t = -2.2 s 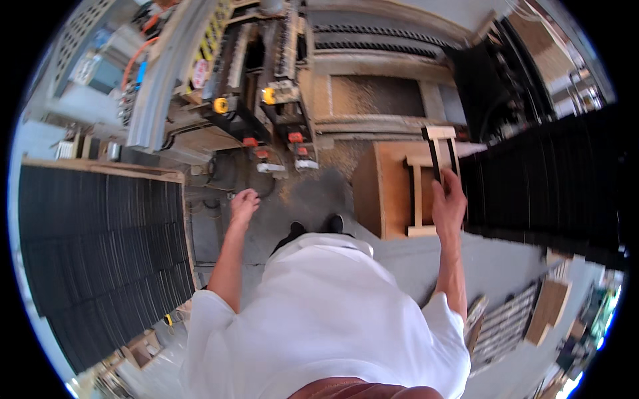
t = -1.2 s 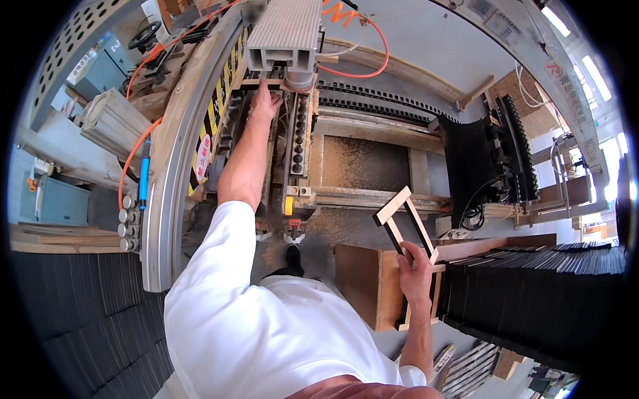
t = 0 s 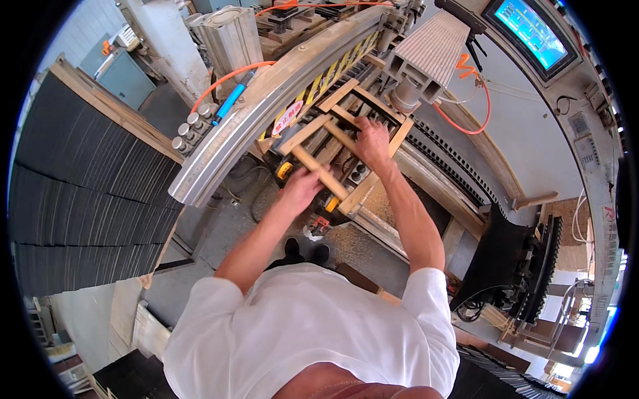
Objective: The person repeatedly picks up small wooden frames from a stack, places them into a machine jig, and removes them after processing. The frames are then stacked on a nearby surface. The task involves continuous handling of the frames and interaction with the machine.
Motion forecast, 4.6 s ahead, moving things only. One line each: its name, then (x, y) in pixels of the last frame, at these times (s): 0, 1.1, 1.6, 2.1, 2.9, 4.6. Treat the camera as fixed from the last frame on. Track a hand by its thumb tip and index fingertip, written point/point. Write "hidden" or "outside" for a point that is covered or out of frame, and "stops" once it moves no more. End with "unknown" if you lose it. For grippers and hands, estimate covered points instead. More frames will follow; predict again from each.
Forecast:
small wooden frame with black edges: (326, 164) (238, 232) (256, 227) (210, 238) hidden hidden
small wooden frame with black edges: (366, 117) (386, 81) (380, 78) (387, 79) (378, 82) (378, 82)
left hand: (320, 171)/(324, 162) (236, 248)/(238, 242) (253, 243)/(253, 236) (220, 251)/(216, 240) unknown
right hand: (365, 134)/(359, 122) (376, 88)/(376, 79) (372, 86)/(370, 79) (379, 85)/(377, 77) (365, 102)/(376, 88) (391, 312)/(404, 303)

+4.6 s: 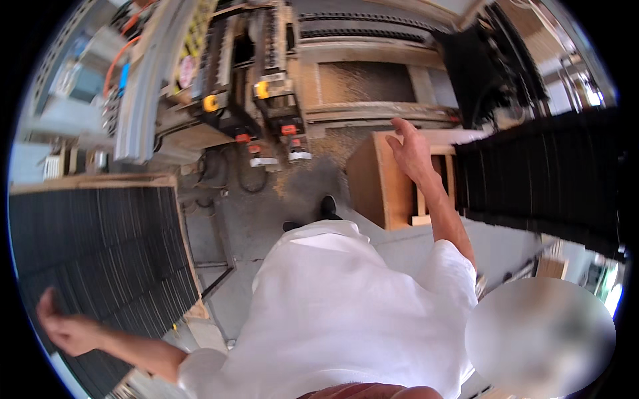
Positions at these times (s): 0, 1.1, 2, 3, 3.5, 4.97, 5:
small wooden frame with black edges: (243, 5) (251, 7) (248, 43) (217, 160) (221, 156) (71, 251) (67, 263)
small wooden frame with black edges: (433, 186) (415, 135) (252, 29) (247, 7) (251, 3) (247, 2) (246, 1)
left hand: (61, 275)/(63, 251) (247, 12)/(253, 21) (248, 57)/(252, 55) (221, 189)/(224, 183) (225, 183)/(230, 179) (84, 284)/(78, 274) (73, 301)/(68, 290)
right hand: (390, 137)/(394, 122) (406, 168)/(418, 157) (267, 48)/(264, 39) (251, 19)/(246, 16) (250, 14)/(248, 14) (254, 7)/(250, 2) (249, 5)/outside

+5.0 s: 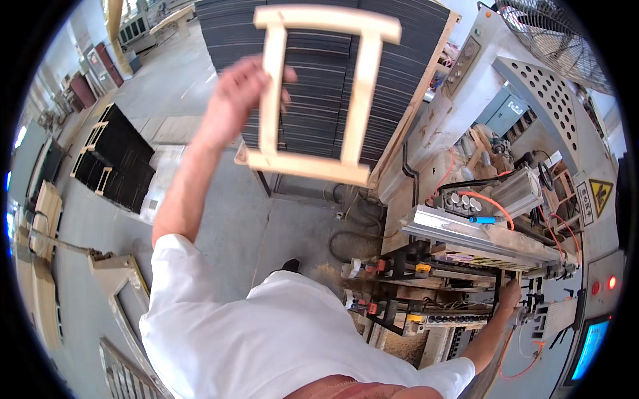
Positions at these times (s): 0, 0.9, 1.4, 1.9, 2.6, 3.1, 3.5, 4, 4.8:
small wooden frame with black edges: (318, 95) outside outside hidden hidden hidden hidden hidden hidden
small wooden frame with black edges: (509, 285) (505, 286) (505, 286) (505, 286) (505, 286) (502, 289) (483, 294) (461, 292) (355, 257)
small wooden frame with black edges: outside outside outside outside outside outside (448, 359) (471, 301) (502, 289)
left hand: (273, 73)/(289, 64) outside outside unknown
right hand: (505, 288)/(511, 285) (373, 312)/(381, 310) (355, 337)/(362, 335) outside outside outside (429, 364)/(438, 363) (454, 310)/(463, 308) (490, 290)/(494, 285)

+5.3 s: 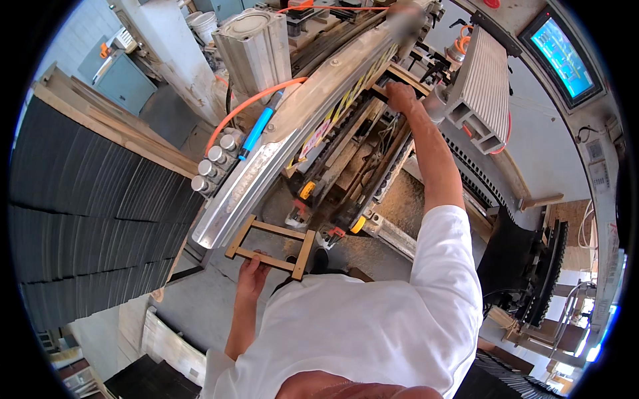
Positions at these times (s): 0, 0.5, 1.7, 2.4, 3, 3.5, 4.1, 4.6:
small wooden frame with black edges: (401, 88) (399, 83) (397, 91) (397, 91) (397, 91) (397, 91) (397, 91) (397, 106)
small wooden frame with black edges: hidden hidden hidden hidden (405, 358) (435, 340) (441, 292) (452, 246)
right hand: (393, 97)/(390, 94) (388, 96)/(388, 88) (373, 141)/(377, 134) (374, 277)/(383, 269) (393, 345)/(405, 341) (444, 336)/(451, 325) (425, 310)/(433, 302) (433, 269)/(439, 258)

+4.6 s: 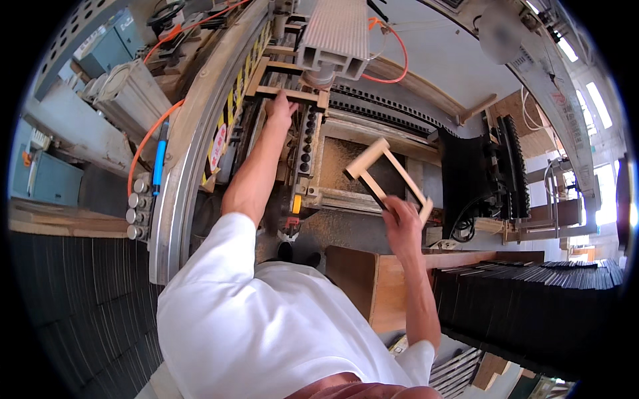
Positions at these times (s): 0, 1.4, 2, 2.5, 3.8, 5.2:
small wooden frame with black edges: (291, 82) (236, 262) (227, 269) (240, 265) (237, 273) (246, 277)
small wooden frame with black edges: (389, 184) (286, 77) (285, 66) (288, 64) (289, 65) hidden
left hand: (281, 91)/(280, 94) (237, 288)/(234, 277) (225, 288)/(224, 281) (236, 281)/(236, 276) (237, 284)/(236, 280) (244, 288)/(240, 287)
right hand: (387, 212)/(388, 200) (280, 97)/(275, 88) (275, 81)/(272, 76) (277, 74)/(275, 73) (283, 78)/(280, 75) (239, 84)/(234, 76)

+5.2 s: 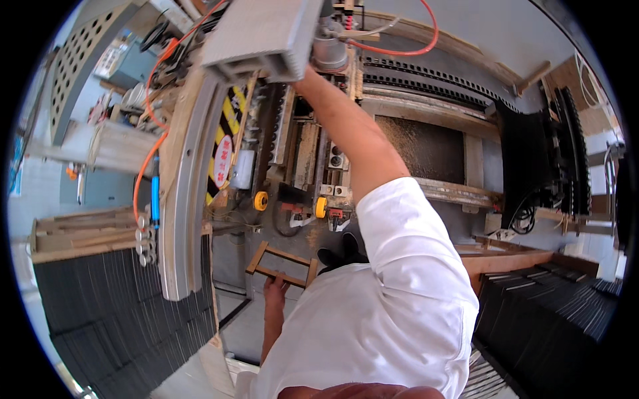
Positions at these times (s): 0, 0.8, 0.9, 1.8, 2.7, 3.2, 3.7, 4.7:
small wooden frame with black edges: (283, 265) (259, 269) (248, 277) (88, 385) hidden hidden hidden hidden
small wooden frame with black edges: hidden (322, 34) (318, 35) (314, 49) (314, 49) (314, 49) (314, 49) (318, 54)
left hand: (281, 274)/(279, 270) (264, 282)/(262, 280) (256, 293)/(253, 289) unknown
right hand: (272, 62)/(265, 54) (317, 46)/(312, 42) (314, 45)/(309, 41) (265, 234)/(268, 230) (299, 283)/(298, 276) (327, 277)/(326, 269) (373, 266)/(375, 260) (408, 250)/(410, 244)

